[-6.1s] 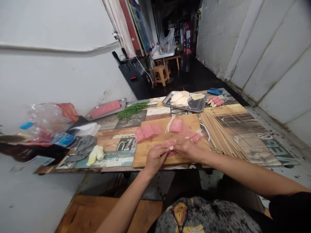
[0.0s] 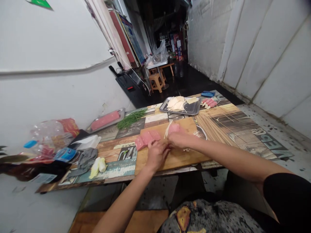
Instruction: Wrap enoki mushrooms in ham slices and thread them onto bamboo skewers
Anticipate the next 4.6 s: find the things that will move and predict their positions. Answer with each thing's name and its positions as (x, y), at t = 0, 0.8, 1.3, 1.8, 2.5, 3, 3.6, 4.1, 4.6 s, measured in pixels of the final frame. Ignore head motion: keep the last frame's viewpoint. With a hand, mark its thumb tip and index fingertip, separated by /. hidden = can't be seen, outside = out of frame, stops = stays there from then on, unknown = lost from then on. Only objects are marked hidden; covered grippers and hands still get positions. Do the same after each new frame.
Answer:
bamboo skewer with ham and enoki rolls: hidden (194, 142) (185, 152) (181, 152) (180, 152) (178, 150) (176, 148) stops
left hand: (169, 148)/(170, 145) (173, 146)/(175, 143) (173, 145)/(175, 143) (173, 145)/(175, 143) (173, 144)/(174, 145) (171, 144)/(173, 145) (175, 148)/(173, 146) (176, 150)/(170, 144) (178, 152)/(171, 145)
right hand: (168, 146)/(171, 146) (211, 151)/(207, 153) (204, 161)/(199, 164) (199, 160)/(195, 164) (197, 161)/(193, 164) (194, 159)/(192, 164) (191, 156)/(185, 156) (227, 128)/(230, 131) unknown

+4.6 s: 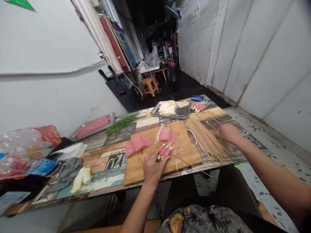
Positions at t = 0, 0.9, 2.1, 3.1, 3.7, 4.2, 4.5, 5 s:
bamboo skewer: hidden (184, 167) (182, 165) (178, 162) (176, 160) (174, 158) (173, 158) (170, 156)

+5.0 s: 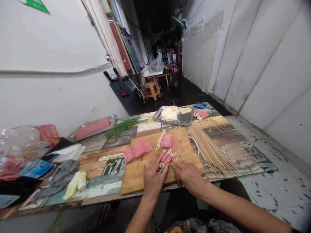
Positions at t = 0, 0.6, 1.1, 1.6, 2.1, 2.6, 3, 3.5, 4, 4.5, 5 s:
pink ham slice: (163, 155) (163, 157) (174, 150) (201, 112) (199, 112) (199, 112) (199, 112) hidden hidden hidden hidden
bamboo skewer with ham and enoki rolls: (167, 159) (167, 161) (178, 153) (206, 113) stops
bamboo skewer: (172, 165) (180, 171) (194, 162) (215, 124) hidden hidden hidden hidden hidden hidden hidden
skewered pale yellow tofu sheet: (185, 111) (185, 111) (185, 111) (185, 111) (185, 111) (185, 111) (185, 111) (185, 111) (185, 111) (174, 114) (172, 107)
left hand: (166, 164)/(164, 156) (169, 168)/(164, 158) (163, 167)/(158, 157) (162, 166)/(160, 158) (162, 166)/(161, 159) (160, 166)/(161, 159) (158, 151)/(161, 147) (160, 154)/(162, 146) (160, 154)/(163, 146) stops
right hand: (178, 173)/(175, 171) (194, 182)/(191, 176) (208, 166)/(204, 167) (223, 125)/(221, 126) (210, 137)/(212, 140) (211, 137)/(212, 139) (207, 133)/(209, 135) (179, 125)/(179, 125) (181, 125)/(180, 128) (174, 114)/(173, 114) (174, 105)/(175, 107)

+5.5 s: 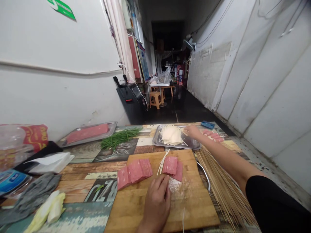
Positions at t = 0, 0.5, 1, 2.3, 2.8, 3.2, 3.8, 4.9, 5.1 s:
pink ham slice: hidden hidden hidden (135, 170) (136, 158) (163, 189) (165, 193) stops
left hand: (165, 186)/(170, 176) (166, 186)/(170, 176) (165, 185)/(168, 176) (130, 206)/(135, 197) (130, 207)/(135, 198) (132, 207)/(135, 196) (148, 208)/(151, 198) (164, 140)/(166, 139) (165, 141)/(168, 142)
right hand: (184, 131)/(184, 132) (169, 139)/(169, 140) (171, 174)/(173, 173) (132, 182)/(134, 182) (138, 154)/(136, 157) (163, 201)/(159, 199) (179, 136)/(179, 138) (169, 136)/(170, 139) (171, 132)/(172, 135)

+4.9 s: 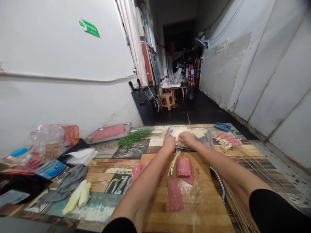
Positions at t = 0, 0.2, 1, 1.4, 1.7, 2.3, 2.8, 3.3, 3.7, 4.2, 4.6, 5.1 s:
small bunch of enoki mushrooms: (177, 138) (180, 137) (185, 145) (164, 164) (159, 166) (171, 169) (176, 173) (186, 174) (185, 169) (185, 173) (183, 178) (175, 201)
few long enoki strands: (173, 163) (173, 163) (173, 163) (174, 165) (172, 165) (173, 175) (173, 181) (185, 173) (185, 173) (184, 174) (183, 177) (175, 198)
left hand: (175, 142)/(177, 140) (176, 143)/(179, 143) (189, 143)/(190, 146) (167, 162)/(168, 161) (163, 162)/(163, 164) (174, 159)/(173, 163) (183, 165)/(184, 166) (191, 178)/(186, 182) (192, 179)/(187, 184) (186, 172)/(188, 169) (185, 181)/(188, 178) (173, 204)/(175, 203)
right hand: (180, 137)/(181, 140) (183, 133)/(183, 137) (188, 134)/(191, 136) (176, 152)/(173, 151) (178, 155)/(177, 156) (173, 165)/(176, 163) (192, 161)/(184, 156) (191, 165)/(196, 166) (188, 173)/(192, 174) (184, 170)/(187, 174) (182, 178)/(183, 181) (179, 202)/(180, 206)

